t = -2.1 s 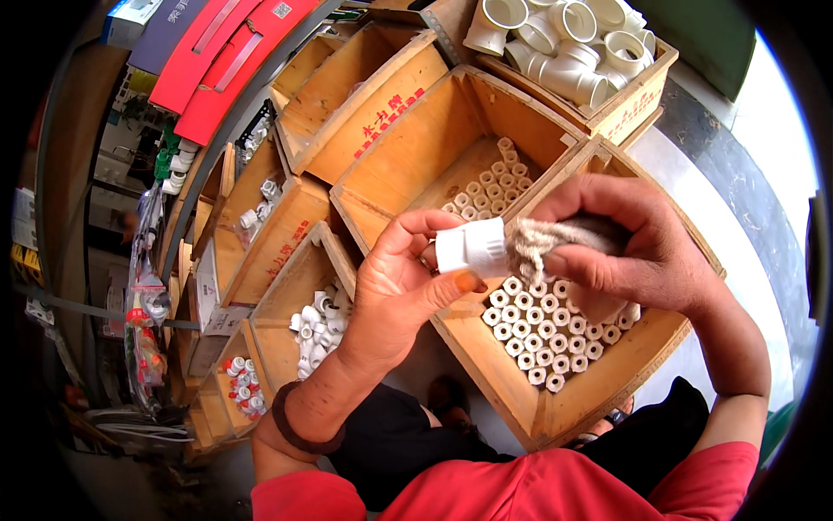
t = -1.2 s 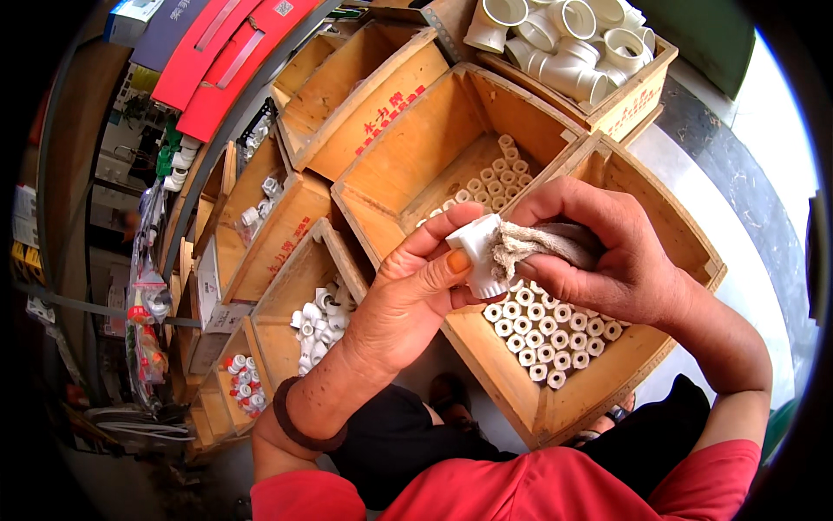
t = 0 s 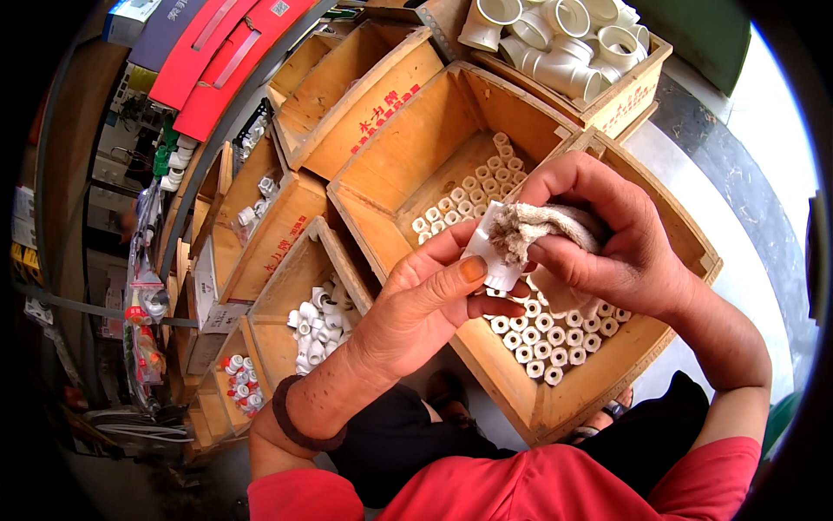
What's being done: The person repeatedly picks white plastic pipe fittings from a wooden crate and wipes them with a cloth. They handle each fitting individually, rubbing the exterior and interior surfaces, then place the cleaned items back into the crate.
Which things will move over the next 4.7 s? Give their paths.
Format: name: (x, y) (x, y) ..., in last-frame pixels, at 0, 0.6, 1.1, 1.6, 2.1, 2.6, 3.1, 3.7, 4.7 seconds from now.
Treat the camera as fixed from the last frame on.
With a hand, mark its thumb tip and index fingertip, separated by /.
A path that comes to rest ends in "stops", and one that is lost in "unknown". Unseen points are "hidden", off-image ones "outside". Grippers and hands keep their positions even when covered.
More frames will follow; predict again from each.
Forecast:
white plastic pipe fitting: (492, 250) (471, 235) (478, 241) (479, 245) (492, 246) (499, 249) (484, 237) (489, 242) (476, 237)
dirty beige cloth: (547, 232) (526, 248) (527, 242) (530, 252) (554, 223) (561, 210) (542, 236) (554, 230) (573, 213)
left hand: (470, 255)/(501, 218) (479, 261)/(468, 205) (493, 279)/(480, 209) (495, 282)/(486, 212) (490, 282)/(484, 215) (488, 285)/(485, 221) (486, 269)/(473, 207) (493, 275)/(478, 204) (478, 279)/(464, 209)
right hand: (539, 256)/(528, 207) (543, 252)/(525, 218) (543, 259)/(524, 219) (543, 268)/(524, 228) (567, 238)/(549, 201) (562, 235)/(549, 196) (537, 250)/(531, 215) (538, 249)/(530, 217) (579, 238)/(561, 203)

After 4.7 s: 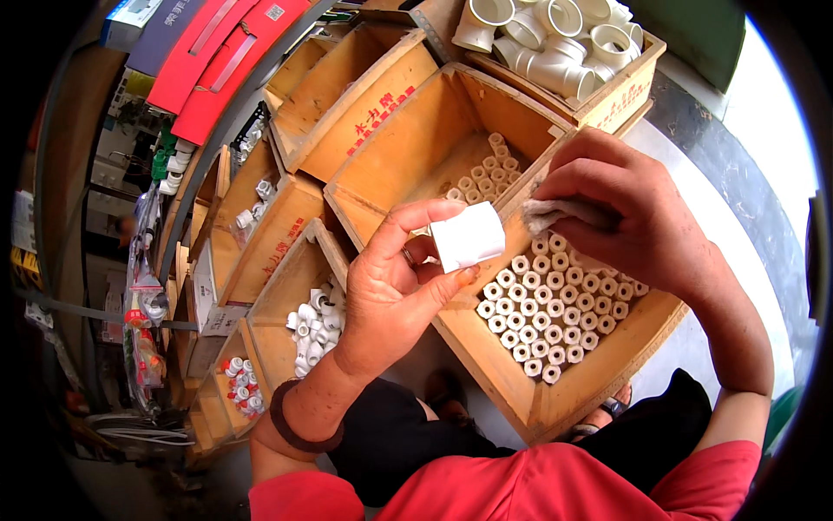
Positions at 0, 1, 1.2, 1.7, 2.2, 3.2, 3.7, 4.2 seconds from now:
white plastic pipe fitting: (467, 236) (469, 236) (488, 248) (492, 253) (473, 244) (478, 232) (469, 236) (468, 232)
dirty beige cloth: (562, 211) (546, 227) (553, 201) (559, 195) (567, 189) (527, 254) (520, 246) (546, 215)
left hand: (470, 277)/(454, 208) (473, 275)/(461, 212) (480, 288)/(475, 219) (487, 297)/(472, 218) (475, 291)/(451, 205) (436, 226)/(485, 228) (419, 217)/(485, 228) (416, 215)/(483, 231)
right hand: (569, 235)/(549, 201) (552, 252)/(537, 211) (557, 223)/(538, 186) (567, 220)/(549, 186) (575, 209)/(555, 178) (542, 251)/(522, 217) (541, 247)/(522, 214) (553, 224)/(537, 194)

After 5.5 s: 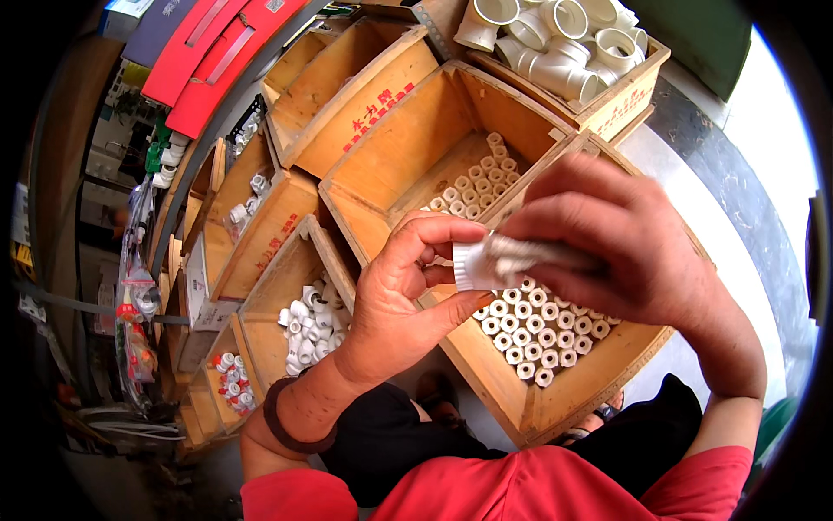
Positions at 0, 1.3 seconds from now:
white plastic pipe fitting: (482, 264) (477, 238)
dirty beige cloth: (536, 254) (566, 233)
left hand: (489, 303)/(474, 229) (459, 271)/(460, 205)
right hand: (550, 266)/(532, 218) (552, 246)/(543, 223)

